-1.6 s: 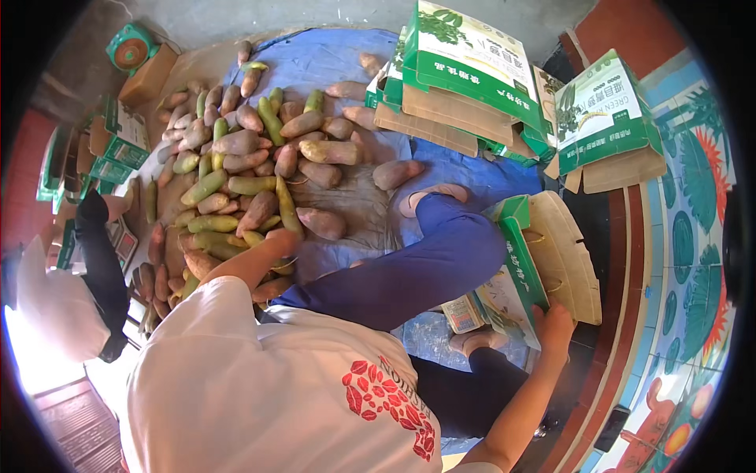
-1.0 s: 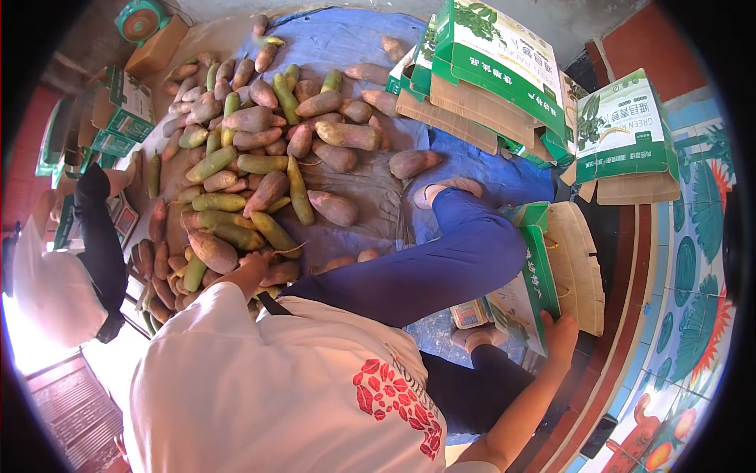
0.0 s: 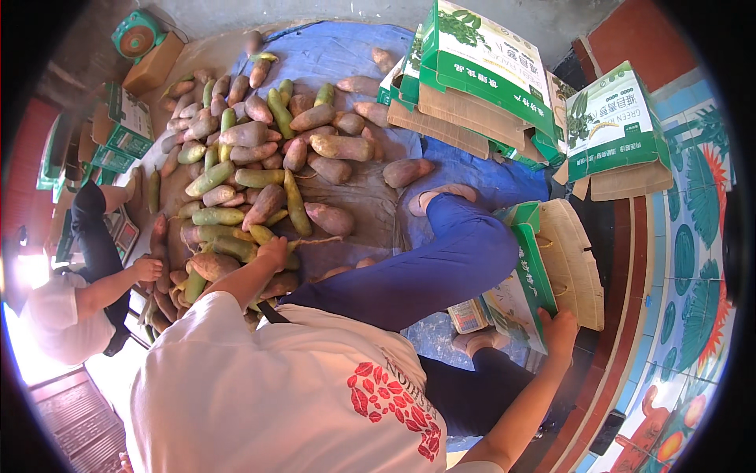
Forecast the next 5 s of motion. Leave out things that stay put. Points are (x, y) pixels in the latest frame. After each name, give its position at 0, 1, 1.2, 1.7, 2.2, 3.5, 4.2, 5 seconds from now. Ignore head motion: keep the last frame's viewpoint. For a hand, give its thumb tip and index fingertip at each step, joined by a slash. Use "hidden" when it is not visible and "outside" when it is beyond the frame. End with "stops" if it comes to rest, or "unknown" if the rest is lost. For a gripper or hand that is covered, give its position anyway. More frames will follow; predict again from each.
green radish with long thin root: (270, 240) (326, 246) (328, 247) (352, 230) (406, 199) (575, 271) (553, 270) hidden
left hand: (279, 265)/(279, 248) (312, 249)/(305, 249) (312, 251)/(308, 253) (330, 214)/(332, 214) (361, 186)/(364, 179) (573, 240)/(572, 239) (558, 254)/(554, 254) (441, 182)/(442, 172)
right hand: (543, 313)/(552, 311) (538, 309)/(547, 304) (538, 310)/(547, 305) (535, 308)/(545, 304) (535, 308)/(545, 302) (539, 300)/(544, 300) (531, 289)/(535, 287) (543, 306)/(546, 302)

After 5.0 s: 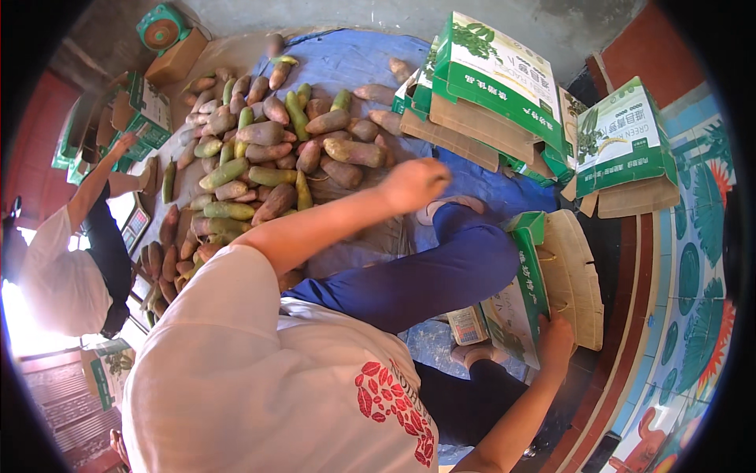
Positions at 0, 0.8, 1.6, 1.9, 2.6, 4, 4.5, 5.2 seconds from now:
thick green radish: (284, 253) (284, 253) (284, 253) (291, 249) (295, 256) (296, 259) (298, 259) (335, 224)
left hand: (445, 187)/(447, 179) (273, 254)/(275, 237) (273, 247)/(269, 232) (290, 264)/(285, 251) (294, 266)/(294, 250) (294, 262)/(295, 253) (296, 261)/(296, 252) (327, 232)/(319, 213)

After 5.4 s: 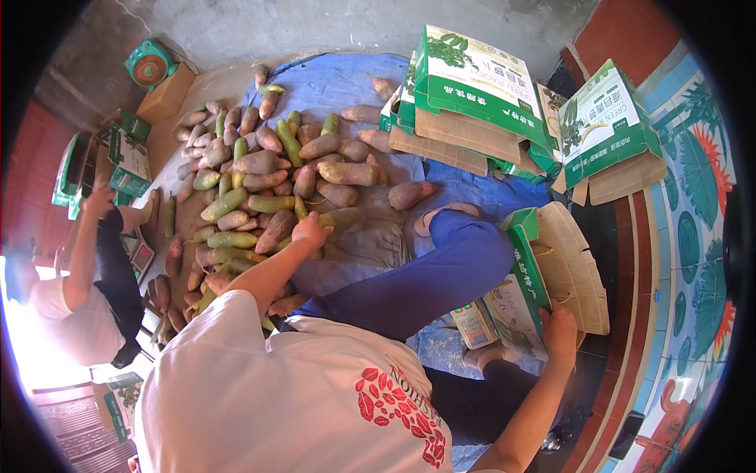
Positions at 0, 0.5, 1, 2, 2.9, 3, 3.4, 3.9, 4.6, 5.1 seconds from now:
thick green radish: (340, 220) (396, 175) (550, 234) hidden hidden hidden hidden hidden hidden hidden
left hand: (333, 232)/(317, 222) (377, 187)/(366, 176) (540, 232)/(536, 208) (535, 280)/(534, 264) (538, 282)/(534, 270) (538, 282)/(534, 270) (542, 280)/(536, 268) (552, 281)/(553, 268) (556, 282)/(559, 281) (544, 236)/(547, 229)

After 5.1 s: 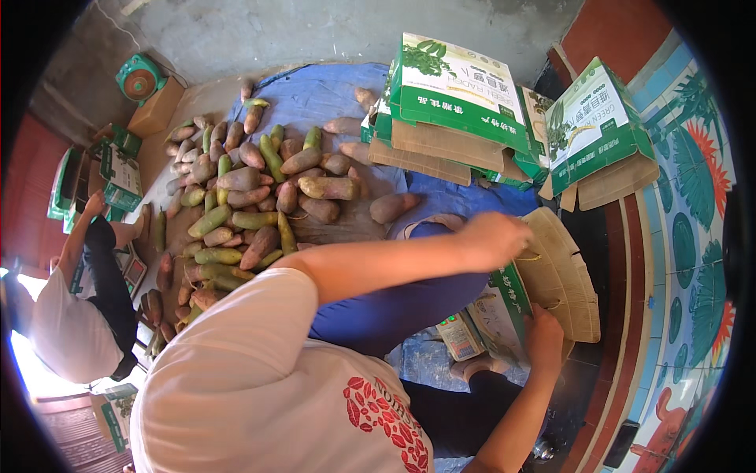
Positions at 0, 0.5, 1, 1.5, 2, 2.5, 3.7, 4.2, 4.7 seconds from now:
long tapered green radish: (286, 234) (286, 234) (286, 234) (286, 234) (284, 231) (298, 230) (297, 240) (383, 171) (538, 264)
left hand: (523, 247)/(527, 240) (315, 240)/(311, 238) (296, 276)/(289, 272) (313, 286)/(303, 279) (308, 266)/(302, 271) (321, 254)/(320, 260) (299, 237)/(300, 249) (351, 174)/(356, 181) (526, 228)/(518, 224)
right hand: (528, 317)/(531, 307) (526, 320)/(527, 309) (528, 318)/(530, 309) (537, 329)/(539, 322) (533, 323)/(535, 316) (534, 318)/(535, 313) (520, 320)/(525, 312) (512, 317)/(519, 312) (510, 316)/(516, 310)

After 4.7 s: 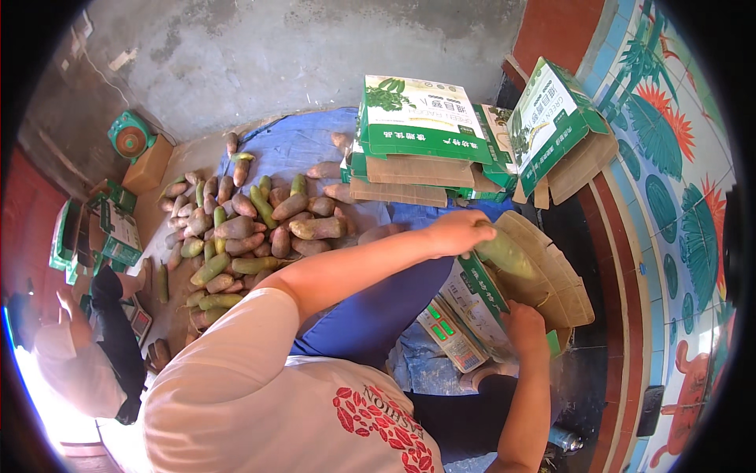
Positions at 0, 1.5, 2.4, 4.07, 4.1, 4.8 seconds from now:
plump brownish radish: (354, 325) (354, 325) hidden (438, 202) (447, 205) (515, 275)
open green and white cardboard box: (514, 289) (509, 284) (509, 279) (520, 290) (520, 290) (528, 295)
left hand: (496, 229)/(490, 228) (334, 332)/(344, 321) (355, 346)/(365, 341) (414, 198)/(409, 174) (423, 198)/(420, 173) (488, 268)/(500, 244)
right hand: (502, 316)/(508, 310) (513, 315)/(516, 309) (512, 319)/(512, 310) (486, 306)/(484, 303) (485, 305)/(483, 302) (481, 303)/(481, 300)

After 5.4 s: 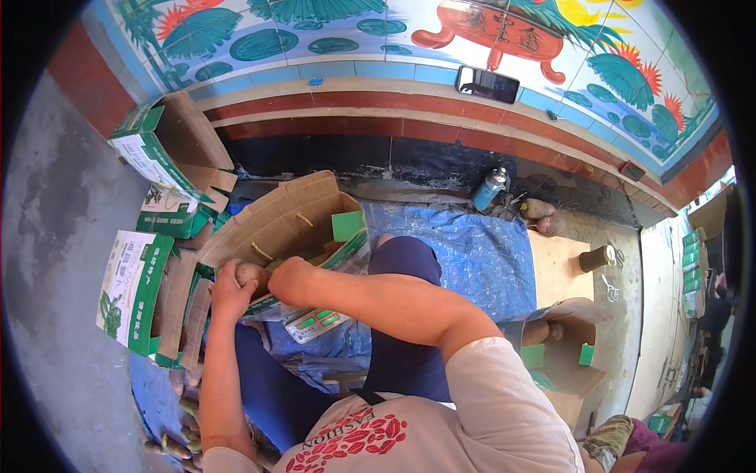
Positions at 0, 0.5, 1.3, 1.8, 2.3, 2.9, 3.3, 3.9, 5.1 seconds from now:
plump brownish radish: (249, 277) (235, 271) hidden hidden hidden hidden hidden hidden hidden
open green and white cardboard box: (287, 242) (287, 246) (285, 247) (285, 252) (277, 255) (278, 254) (280, 253) (277, 254) (285, 260)
left hand: (252, 282)/(236, 261) (240, 271)/(235, 261) (209, 267)/(210, 262) (218, 369)/(215, 367) (313, 426)/(304, 425) (310, 444)/(297, 443) (291, 451)/(274, 450) (338, 439)/(326, 438) (303, 420)/(289, 408)
right hand: (290, 294)/(291, 293) (289, 292)/(290, 291) (289, 292)/(290, 289) (294, 299)/(295, 289) (300, 294)/(297, 281) (302, 291)/(296, 274) (305, 291)/(299, 274) (307, 289)/(304, 273) (545, 210)/(520, 211)

